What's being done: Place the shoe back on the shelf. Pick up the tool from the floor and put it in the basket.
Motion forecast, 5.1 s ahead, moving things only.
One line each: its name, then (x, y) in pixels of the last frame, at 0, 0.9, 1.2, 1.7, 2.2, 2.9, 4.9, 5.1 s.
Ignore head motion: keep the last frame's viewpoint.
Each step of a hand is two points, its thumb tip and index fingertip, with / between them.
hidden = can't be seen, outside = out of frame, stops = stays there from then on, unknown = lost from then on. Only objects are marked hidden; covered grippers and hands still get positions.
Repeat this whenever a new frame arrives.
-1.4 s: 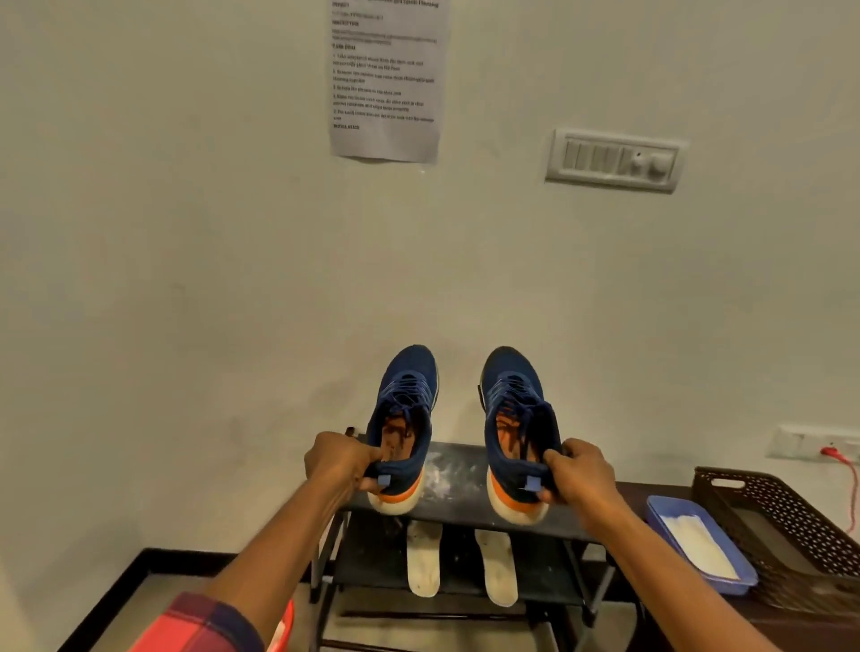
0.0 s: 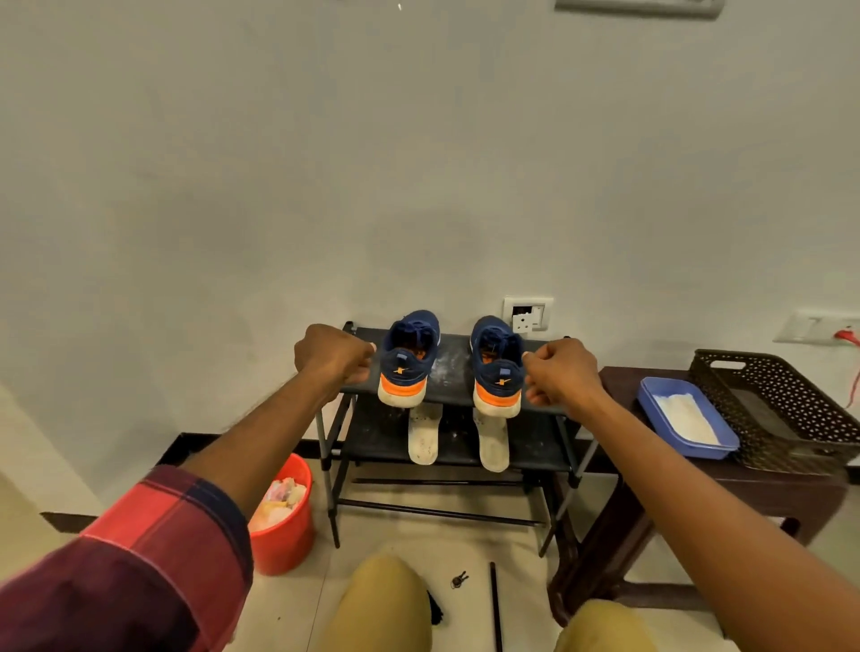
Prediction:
black rod: hidden (390, 610) (390, 610) (390, 609) (417, 555) (612, 320) hidden hidden
black rod: (496, 608) (496, 608) (496, 608) (498, 605) (513, 563) (688, 343) hidden hidden
left hand: (373, 349)/(367, 354) (395, 558)/(386, 568) (399, 614)/(392, 631) (394, 649)/(395, 651) (419, 594)/(414, 588) (628, 389)/(614, 371) (782, 388)/(775, 383) (720, 347)/(717, 343)
right hand: (530, 356)/(531, 373) (496, 570)/(503, 577) (495, 619)/(501, 620) (496, 632)/(502, 629) (513, 599)/(523, 597) (687, 399)/(693, 399) (821, 379)/(822, 381) (776, 339)/(778, 345)

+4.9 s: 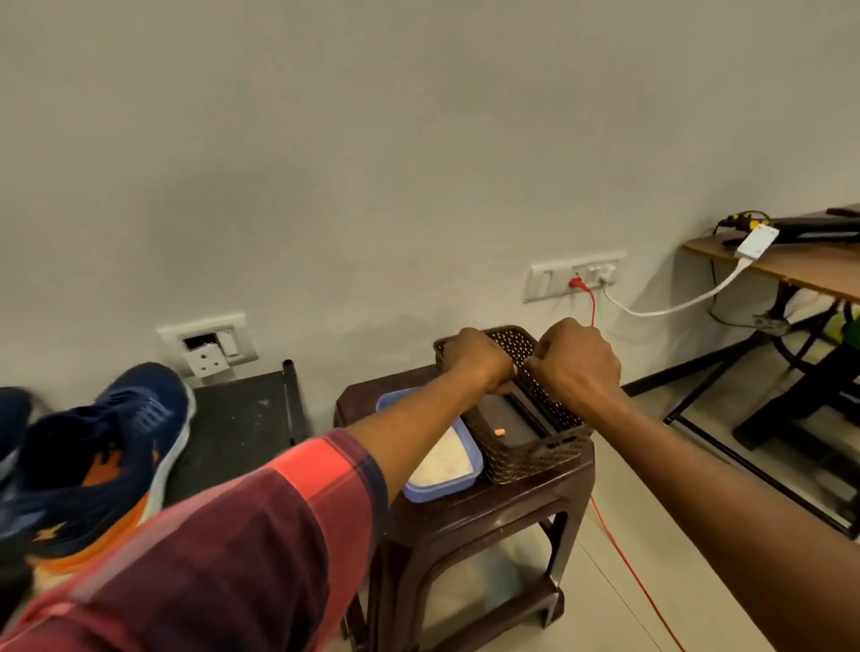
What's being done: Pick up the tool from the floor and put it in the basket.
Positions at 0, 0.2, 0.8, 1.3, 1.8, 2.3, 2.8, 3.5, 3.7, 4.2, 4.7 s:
yellow brush with black bristles: outside outside outside outside outside outside outside outside outside (407, 391) (503, 372)
small bunch of keys: outside outside outside outside outside outside outside outside outside (475, 398) hidden
left hand: (507, 378)/(503, 370) (402, 360)/(402, 353) outside outside outside outside outside outside outside (436, 372)/(400, 384) (519, 349)/(463, 331)
right hand: (537, 360)/(539, 361) (455, 337)/(460, 344) outside outside outside outside outside outside outside (465, 400)/(481, 393) (535, 389)/(539, 382)

